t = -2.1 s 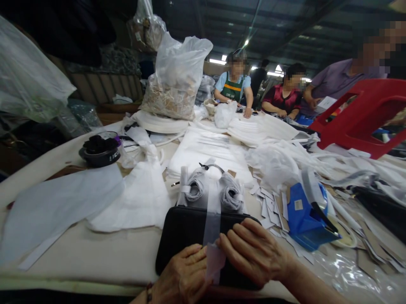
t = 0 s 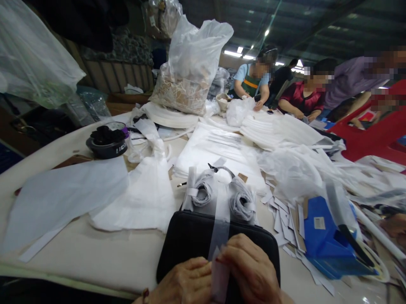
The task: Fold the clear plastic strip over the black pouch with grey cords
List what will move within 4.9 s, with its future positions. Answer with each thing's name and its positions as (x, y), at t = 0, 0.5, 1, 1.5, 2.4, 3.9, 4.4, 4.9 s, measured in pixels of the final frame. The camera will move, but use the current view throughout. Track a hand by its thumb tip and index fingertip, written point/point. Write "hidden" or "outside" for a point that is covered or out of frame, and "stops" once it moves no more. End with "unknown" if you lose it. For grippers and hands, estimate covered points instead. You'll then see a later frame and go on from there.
clear plastic strip: (220, 247) (221, 227) (224, 225) (224, 227) (222, 230) (219, 223) stops
right hand: (227, 258)/(220, 264) (226, 227)/(222, 232) (227, 225)/(223, 230) (227, 225)/(224, 232) (224, 235)/(222, 238) (222, 223)/(221, 226) (221, 217)/(222, 215) (223, 211)/(222, 210)

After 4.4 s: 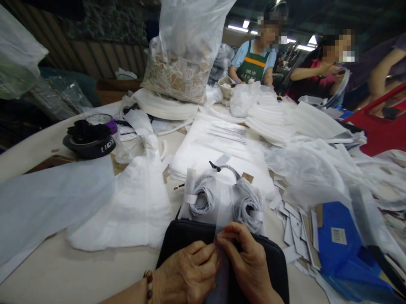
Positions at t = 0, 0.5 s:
right hand: (223, 237)/(225, 234) (226, 228)/(224, 227)

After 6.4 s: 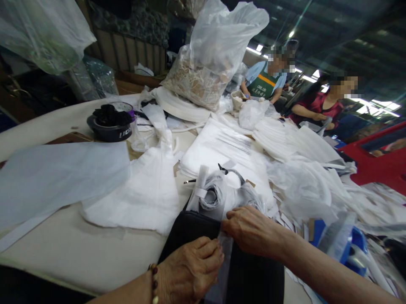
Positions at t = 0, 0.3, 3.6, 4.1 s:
clear plastic strip: (224, 242) (229, 246) (250, 255) (236, 245)
left hand: (221, 278)/(222, 270) (219, 277)/(225, 265) (219, 284)/(224, 269) (213, 274)/(222, 268)
right hand: (234, 229)/(230, 235) (231, 212)/(230, 197) unknown

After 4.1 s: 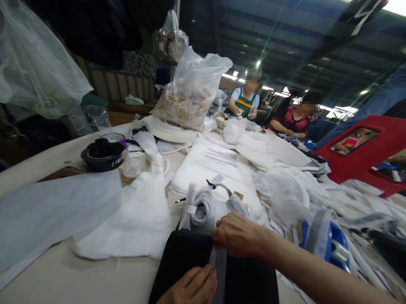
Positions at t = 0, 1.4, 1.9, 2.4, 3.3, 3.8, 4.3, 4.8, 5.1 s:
clear plastic strip: (219, 253) (254, 261) stops
black pouch with grey cords: (216, 251) (214, 243) (211, 243) (216, 248) (213, 244) (211, 240) (212, 240) (217, 228) (216, 222)
left hand: (206, 292)/(216, 285) (201, 208)/(194, 203) (208, 209)/(208, 205) (204, 216)/(203, 214) (251, 223)/(242, 209) (248, 218)/(244, 207) (255, 230)/(244, 207) (218, 191)/(220, 188) (214, 195)/(215, 191)
right hand: (223, 243)/(222, 246) (233, 207)/(230, 198) (199, 187)/(197, 183) unknown

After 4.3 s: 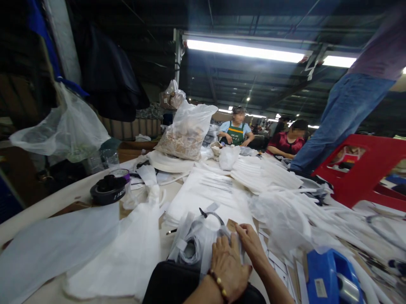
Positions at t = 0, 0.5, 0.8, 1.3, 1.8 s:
black pouch with grey cords: (203, 277) (208, 260) (208, 253) (220, 249) (221, 247)
small brown cardboard piece: (232, 225) (230, 224) (239, 230) (243, 228) hidden
left hand: (243, 260)/(233, 234) (208, 218)/(211, 215) (205, 223)/(207, 218) (219, 227)/(223, 231) (223, 224)/(228, 231)
right hand: (238, 223)/(238, 228) (231, 219)/(234, 221) (239, 225)/(241, 228) (250, 227)/(247, 227) (233, 241)/(226, 232)

